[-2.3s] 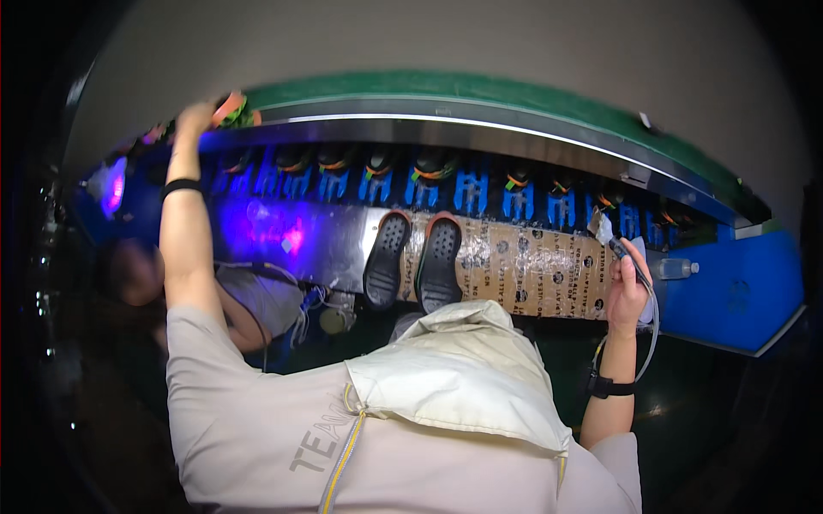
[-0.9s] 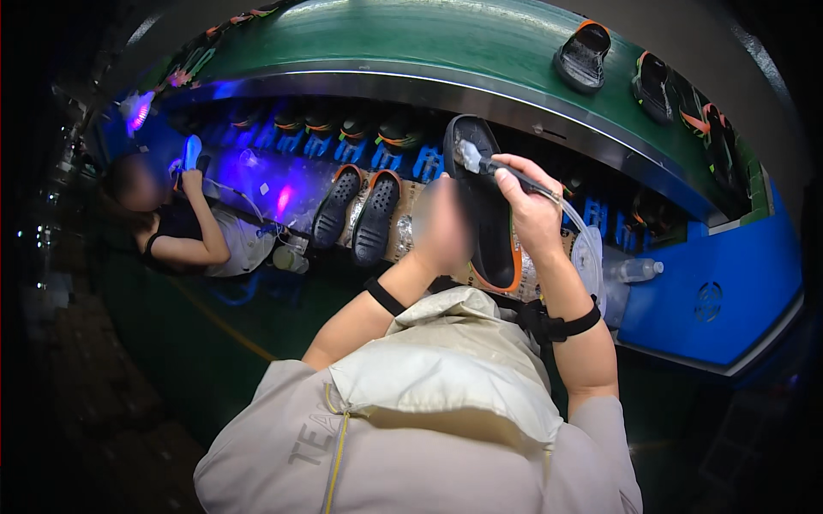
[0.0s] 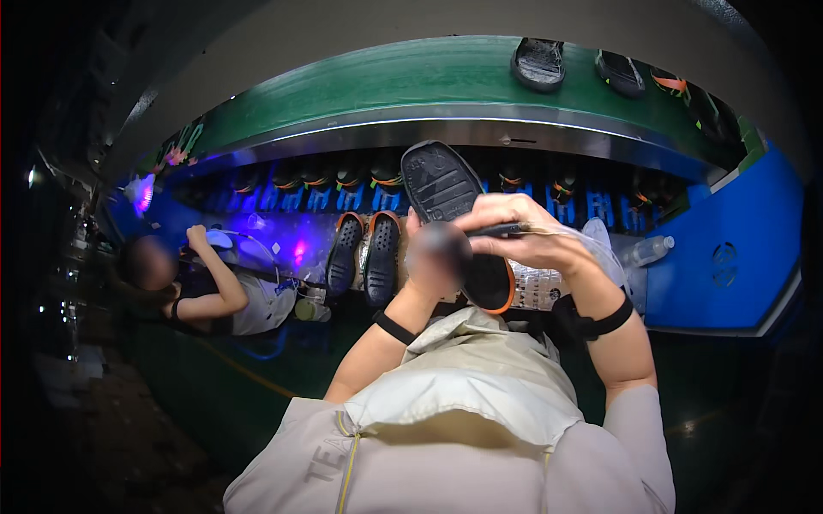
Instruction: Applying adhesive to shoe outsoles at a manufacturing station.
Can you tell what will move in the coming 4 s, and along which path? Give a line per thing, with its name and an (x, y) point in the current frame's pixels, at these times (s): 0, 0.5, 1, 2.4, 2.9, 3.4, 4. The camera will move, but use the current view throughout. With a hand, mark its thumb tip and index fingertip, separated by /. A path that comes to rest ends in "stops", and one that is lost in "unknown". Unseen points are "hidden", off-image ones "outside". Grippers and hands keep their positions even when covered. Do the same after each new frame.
adhesive brush with feed tube: (495, 231) (467, 261) (467, 250) (520, 232) (469, 188) (464, 221) (438, 221)
black outsole with orange-green trim: (458, 225) (407, 191) (371, 164) (427, 271) (455, 238) (444, 214) (438, 213)
left hand: (412, 204)/(457, 186) (359, 186)/(430, 163) (310, 167)/(393, 120) (392, 259)/(431, 262) (426, 247)/(466, 236) (412, 229)/(454, 214) (404, 228)/(449, 205)
right hand: (472, 241)/(457, 221) (458, 268)/(448, 250) (470, 269)/(451, 250) (513, 235)/(510, 230) (455, 192)/(457, 185) (456, 227)/(451, 213) (437, 227)/(420, 209)

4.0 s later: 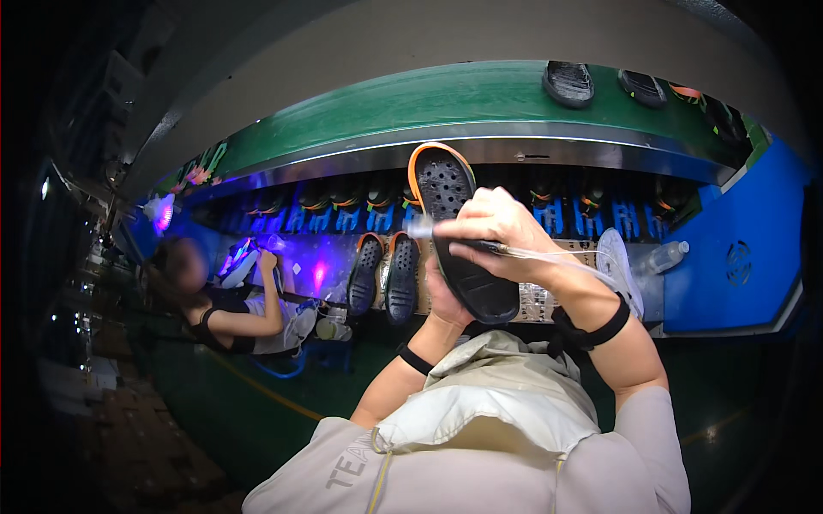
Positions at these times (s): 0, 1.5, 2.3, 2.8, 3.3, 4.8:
adhesive brush with feed tube: (463, 239) (486, 266) (496, 260) (535, 255) (597, 246) (548, 233)
black outsole with orange-green trim: (462, 231) (396, 183) (449, 202) (461, 210) (485, 78) (485, 78)
left hand: (428, 247)/(472, 223) (380, 190)/(456, 181) (448, 192)/(478, 197) (447, 211)/(485, 205) (487, 141)/(504, 146) (236, 164)/(223, 162)
right hand: (462, 245)/(445, 228) (492, 296)/(470, 278) (500, 272)/(484, 254) (542, 265)/(536, 238) (604, 259)/(603, 238) (548, 236)/(549, 225)

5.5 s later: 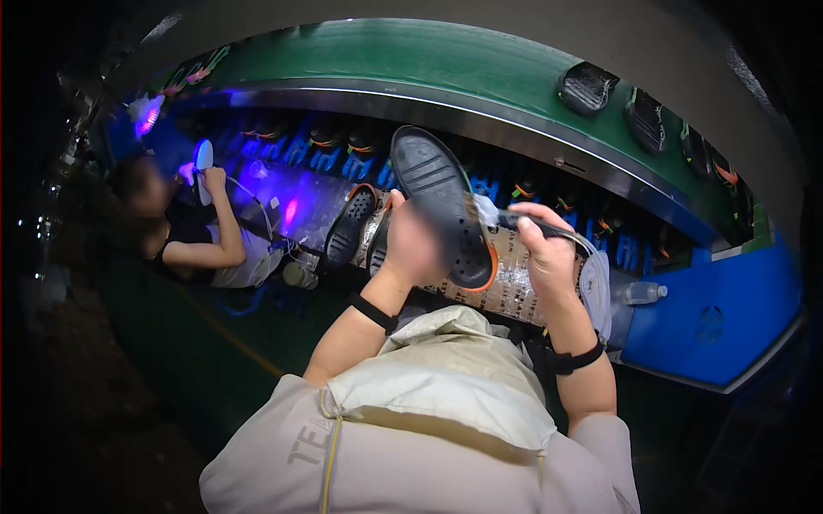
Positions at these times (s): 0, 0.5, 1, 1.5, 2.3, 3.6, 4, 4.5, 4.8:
adhesive brush with feed tube: (517, 221) (505, 215) (500, 185) (503, 204) (475, 255) (499, 264) (543, 240) (496, 192) (483, 190)
black outsole with orange-green trim: (444, 206) (475, 207) (487, 224) (463, 216) (395, 166) (473, 170) (431, 272) (455, 228) (465, 216)
left hand: (388, 188)/(448, 179) (431, 177)/(483, 172) (439, 191)/(489, 182) (414, 181)/(468, 175) (341, 152)/(438, 138) (462, 119)/(490, 146) (404, 240)/(438, 260) (423, 221)/(470, 216) (435, 214)/(471, 206)
right hand: (517, 223)/(513, 211) (499, 221)/(495, 205) (504, 189)/(502, 169) (489, 228)/(485, 205) (464, 287)/(455, 263) (498, 277)/(479, 260) (540, 242)/(536, 235) (487, 192)/(486, 186) (472, 193)/(473, 180)

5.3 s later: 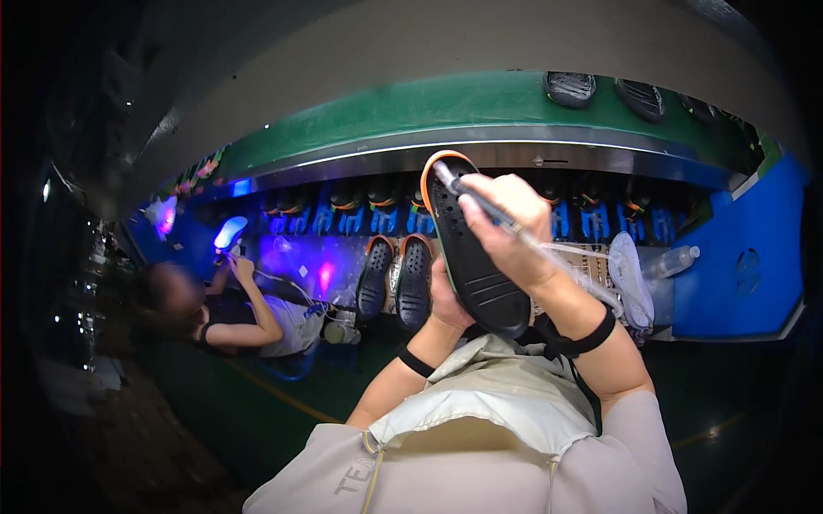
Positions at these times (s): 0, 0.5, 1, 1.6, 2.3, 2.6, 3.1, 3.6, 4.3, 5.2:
adhesive brush with feed tube: (471, 195) (449, 237) (461, 267) (480, 309) (494, 292) (497, 299) (521, 216) (607, 241) (591, 254) (519, 247)
black outsole with orange-green trim: (473, 247) (451, 234) (431, 216) (406, 203) (438, 171) (483, 180) (489, 218) (506, 98) (516, 79) (516, 79)
black outsole with orange-green trim: hidden hidden hidden hidden hidden (301, 125) (301, 125) (301, 125) (306, 159) (442, 259)
left hand: (435, 249)/(475, 228) (418, 244)/(457, 220) (404, 235)/(448, 211) (376, 220)/(444, 185) (390, 168)/(461, 161) (425, 157)/(475, 161) (447, 204)/(487, 206) (440, 71)/(463, 71) (304, 139)/(300, 144) (391, 240)/(437, 217)
right hand: (466, 207)/(468, 187) (449, 246)/(438, 226) (457, 268)/(442, 251) (487, 331)/(464, 314) (506, 307)/(480, 289) (505, 304)/(478, 288) (524, 227)/(518, 208) (619, 258)/(618, 231) (595, 264)/(594, 246) (527, 251)/(524, 235)

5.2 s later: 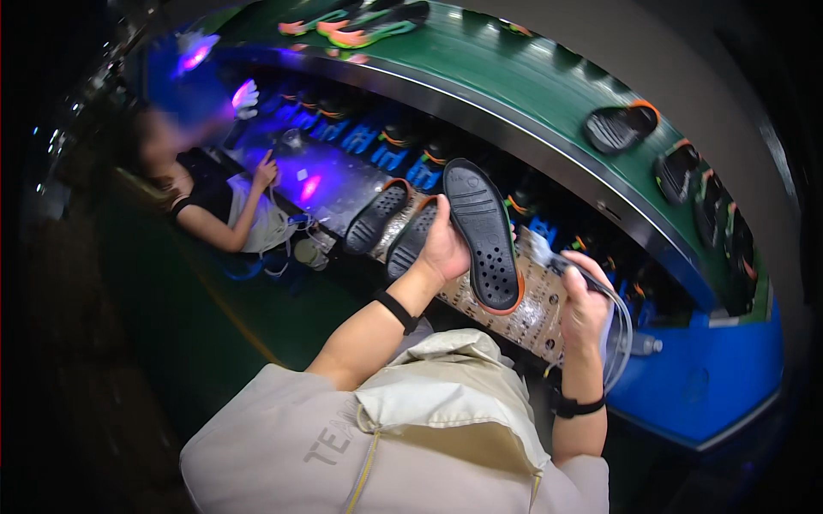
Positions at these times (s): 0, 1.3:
adhesive brush with feed tube: (561, 262) (547, 301)
black outsole with orange-green trim: (484, 235) (515, 260)
left hand: (441, 192)/(495, 195) (469, 200)/(528, 209)
right hand: (568, 269)/(569, 255) (530, 307)/(528, 284)

